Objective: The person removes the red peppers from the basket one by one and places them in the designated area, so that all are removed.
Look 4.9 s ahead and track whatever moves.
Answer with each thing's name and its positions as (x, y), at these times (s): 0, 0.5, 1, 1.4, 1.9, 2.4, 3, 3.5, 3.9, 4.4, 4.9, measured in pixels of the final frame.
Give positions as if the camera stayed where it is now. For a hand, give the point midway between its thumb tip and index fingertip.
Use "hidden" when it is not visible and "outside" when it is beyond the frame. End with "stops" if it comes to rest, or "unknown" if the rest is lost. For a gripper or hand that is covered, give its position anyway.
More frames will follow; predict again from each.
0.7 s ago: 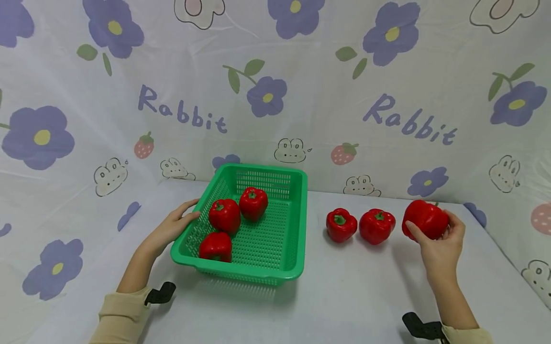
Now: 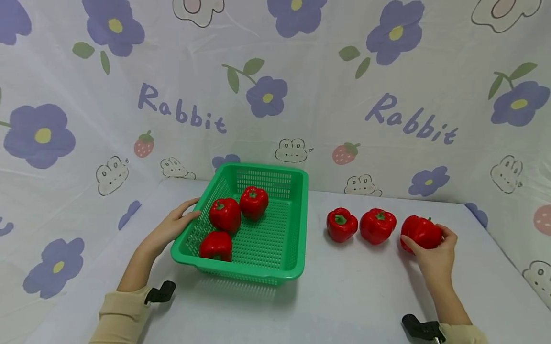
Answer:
red bell pepper: (421, 234) (420, 235) (420, 239) (416, 238) (414, 239) stops
right hand: (417, 226) (415, 227) (415, 232) (412, 231) (409, 230) (409, 224) (413, 211) (407, 197) (389, 188) (358, 182) (328, 179)

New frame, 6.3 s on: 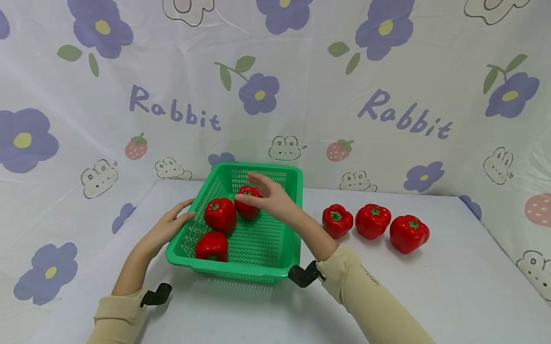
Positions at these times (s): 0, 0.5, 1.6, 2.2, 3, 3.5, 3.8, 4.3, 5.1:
red bell pepper: (212, 248) (212, 248) (212, 248) (211, 250) (217, 250) (225, 250) (225, 249) (217, 243) (220, 227)
right hand: (252, 184) (234, 187) (221, 227) (223, 235) (228, 240) (231, 242) (231, 241) (225, 233) (233, 217)

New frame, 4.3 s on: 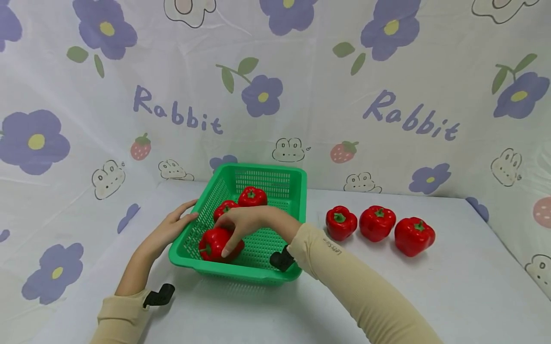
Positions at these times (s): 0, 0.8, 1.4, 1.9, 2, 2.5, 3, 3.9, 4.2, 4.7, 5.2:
red bell pepper: (220, 245) (223, 229) (237, 218) (277, 206) (285, 207) (324, 220) (338, 243) (345, 254) stops
right hand: (229, 235) (236, 219) (256, 211) (289, 200) (297, 202) (334, 215) (347, 234) (350, 245) stops

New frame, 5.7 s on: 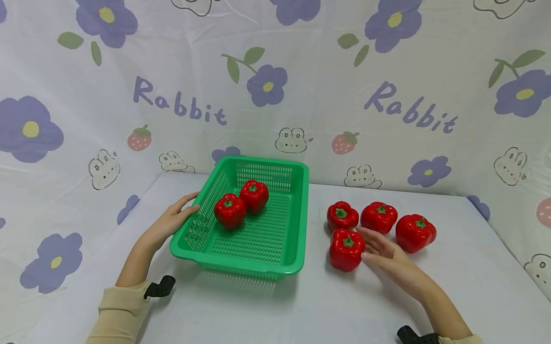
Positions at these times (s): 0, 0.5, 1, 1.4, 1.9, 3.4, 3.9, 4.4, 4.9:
right hand: (356, 234) (363, 218) (355, 196) (331, 180) (298, 163) (237, 186) (234, 191) (232, 195) (233, 200)

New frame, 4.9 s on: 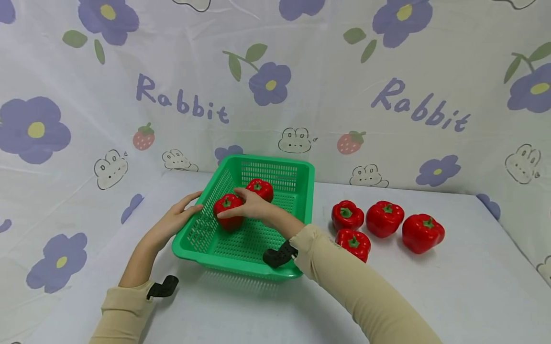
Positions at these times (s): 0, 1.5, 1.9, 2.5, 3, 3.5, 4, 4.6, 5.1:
red bell pepper: (229, 211) (228, 212) (228, 208) (227, 201) (238, 196) (254, 186) (288, 181) (333, 195) (386, 218)
right hand: (236, 199) (233, 203) (233, 200) (233, 191) (242, 188) (258, 178) (288, 173) (334, 184) (381, 203)

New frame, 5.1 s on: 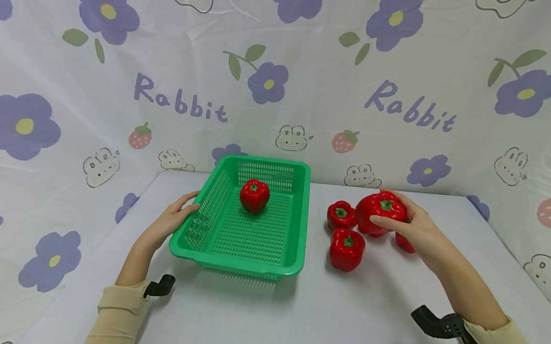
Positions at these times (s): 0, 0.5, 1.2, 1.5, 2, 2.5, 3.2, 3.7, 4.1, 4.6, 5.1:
red bell pepper: (381, 213) (399, 243) (388, 257) stops
right hand: (376, 199) (395, 228) (383, 240) (381, 240) (382, 239) (382, 237) (383, 234) unknown

